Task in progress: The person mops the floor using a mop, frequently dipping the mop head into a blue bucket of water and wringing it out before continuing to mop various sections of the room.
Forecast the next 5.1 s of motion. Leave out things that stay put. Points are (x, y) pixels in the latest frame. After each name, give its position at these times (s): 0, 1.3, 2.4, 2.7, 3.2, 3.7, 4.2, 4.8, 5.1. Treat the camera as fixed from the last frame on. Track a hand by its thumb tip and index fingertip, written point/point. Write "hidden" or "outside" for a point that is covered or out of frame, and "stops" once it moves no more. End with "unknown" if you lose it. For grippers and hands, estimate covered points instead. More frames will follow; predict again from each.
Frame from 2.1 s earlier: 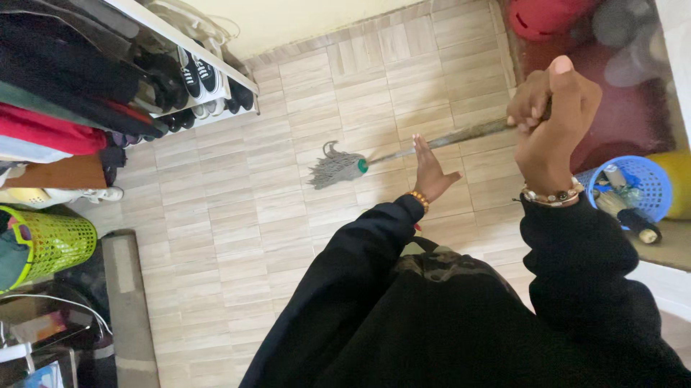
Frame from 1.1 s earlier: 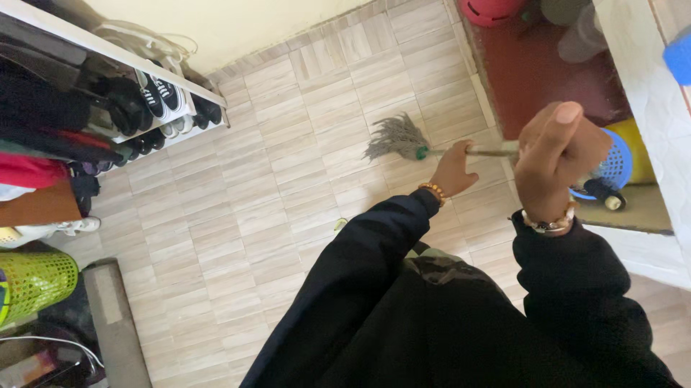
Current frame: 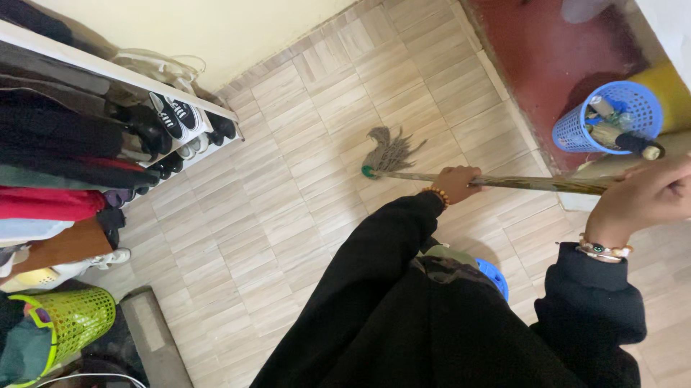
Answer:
string mop with wooden handle: (475, 181) (398, 186) (454, 167) (476, 164) (513, 177) (519, 209) (504, 238) (473, 278) (454, 284)
left hand: (485, 190)/(477, 183) (406, 188)/(397, 181) (476, 190)/(437, 154) (495, 189)/(457, 150) (514, 200)/(500, 160) (522, 219)/(517, 204) (514, 242)/(507, 235) (477, 283)/(479, 273) (455, 285)/(461, 276)
right hand: (684, 167)/(634, 188) (494, 125)/(478, 147) (632, 108)/(558, 164) (650, 143)/(573, 183) (646, 197)/(574, 217) outside/(614, 215) outside/(649, 263) (686, 376)/(652, 348) (666, 381)/(631, 364)

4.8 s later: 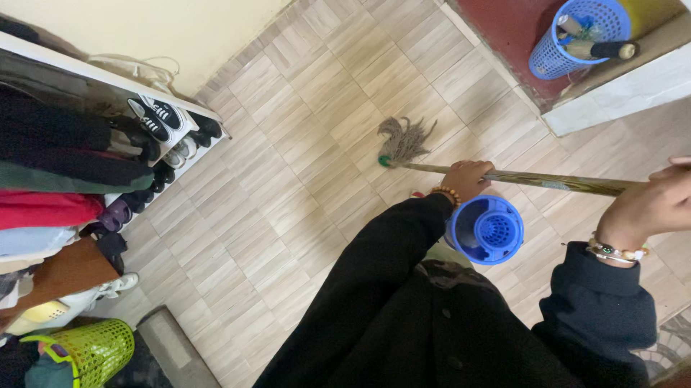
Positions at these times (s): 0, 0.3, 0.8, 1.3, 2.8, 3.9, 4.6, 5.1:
string mop with wooden handle: (486, 175) (470, 187) (439, 183) (420, 168) (447, 154) (510, 151) (523, 193) (509, 226)
left hand: (490, 184)/(490, 174) (471, 194)/(474, 184) (446, 188)/(442, 177) (435, 170)/(420, 162) (467, 150)/(420, 143) (516, 151)/(500, 138) (547, 202)/(525, 195) (530, 237)/(512, 221)
right hand: outside/(665, 168) (684, 189)/(649, 188) (625, 165)/(582, 177) (572, 106)/(538, 137) (614, 77)/(560, 115) (658, 121)/(597, 168) outside outside

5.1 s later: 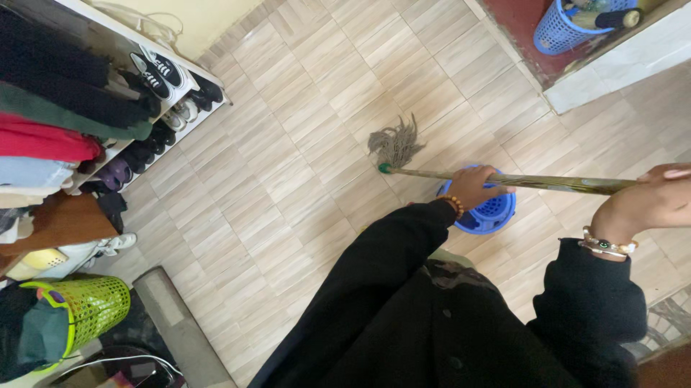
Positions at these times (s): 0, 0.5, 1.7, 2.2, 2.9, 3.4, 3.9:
string mop with wooden handle: (490, 179) (462, 200) (384, 187) (395, 172) (426, 156) (463, 142) (471, 146)
left hand: (510, 193)/(495, 180) (482, 215)/(469, 197) (397, 195)/(384, 176) (420, 188)/(387, 161) (457, 172)/(410, 142) (487, 156)/(445, 126) (473, 155)/(461, 134)
right hand: outside/(670, 172) (683, 213)/(639, 214) (512, 123)/(484, 153) (536, 78)/(498, 120) (583, 84)/(525, 135) (616, 113)/(554, 150) (574, 112)/(536, 154)

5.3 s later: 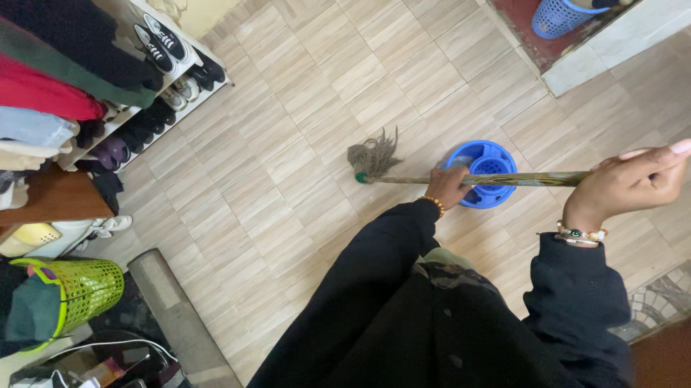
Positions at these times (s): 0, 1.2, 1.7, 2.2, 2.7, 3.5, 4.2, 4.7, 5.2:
string mop with wooden handle: (469, 180) (406, 181) (429, 177) (464, 167) (498, 168) (512, 186) (458, 223) (433, 243) (408, 245)
left hand: (472, 186)/(468, 179) (413, 184)/(404, 178) (446, 188)/(418, 161) (474, 177)/(444, 148) (501, 171)/(475, 149) (499, 186)/(495, 173) (466, 219)/(458, 215) (444, 238)/(436, 232) (422, 239)/(412, 235)
right hand: (682, 150)/(632, 167) (530, 102)/(504, 141) (589, 107)/(547, 160) (627, 155)/(586, 193) (622, 208)/(581, 232) (680, 194)/(612, 218) (649, 256)/(580, 245) (621, 286)/(566, 265) (578, 265)/(530, 257)

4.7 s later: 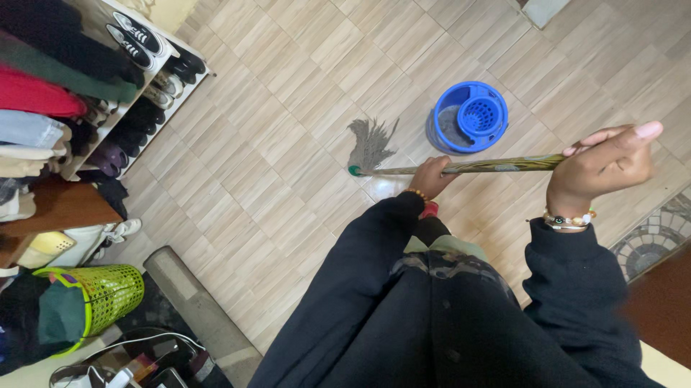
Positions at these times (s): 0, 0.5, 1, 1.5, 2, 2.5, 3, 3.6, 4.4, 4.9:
string mop with wooden handle: (449, 169) (425, 176) (417, 177) (428, 177) (448, 167) (456, 168) (393, 155) (346, 177) (346, 190) (355, 187)
left hand: (459, 173)/(450, 169) (437, 178)/(427, 176) (427, 175)/(419, 174) (445, 182)/(424, 165) (469, 180)/(442, 154) (462, 164)/(449, 158) (413, 141)/(411, 152) (334, 148)/(338, 177) (295, 176)/(314, 205) (321, 179)/(324, 193)
right hand: (642, 141)/(584, 147) (596, 134)/(547, 148) (564, 111)/(531, 131) (559, 93)/(529, 127) (580, 99)/(540, 149) (569, 135)/(518, 131) (423, 155)/(422, 133) (353, 186)/(351, 174) (360, 187)/(369, 182) (360, 182)/(369, 180)

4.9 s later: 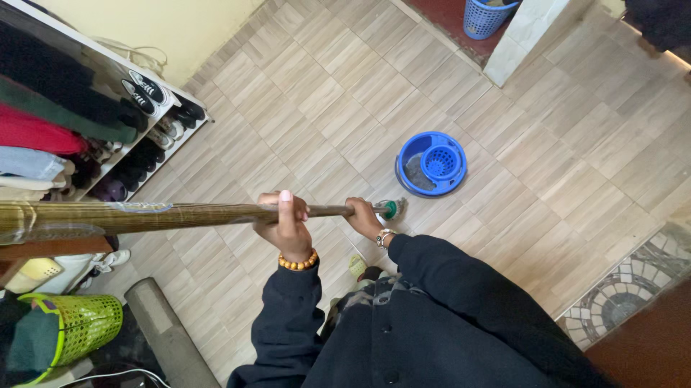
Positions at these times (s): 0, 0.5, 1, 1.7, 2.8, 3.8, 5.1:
string mop with wooden handle: (326, 211) (308, 220) (301, 217) (303, 184) (278, 143) (309, 145) (317, 152)
left hand: (281, 193)/(284, 206) (207, 223)/(216, 244) (78, 307)/(123, 314) (180, 209)/(183, 223) (176, 110)/(185, 125) (314, 134)/(300, 145) (288, 127)/(273, 146)
right hand: (340, 211)/(347, 210) (327, 216)/(330, 214) (308, 206)/(313, 205) (312, 175)/(326, 179) (314, 150)/(320, 151) (327, 148)/(327, 145) (339, 159)/(340, 157)

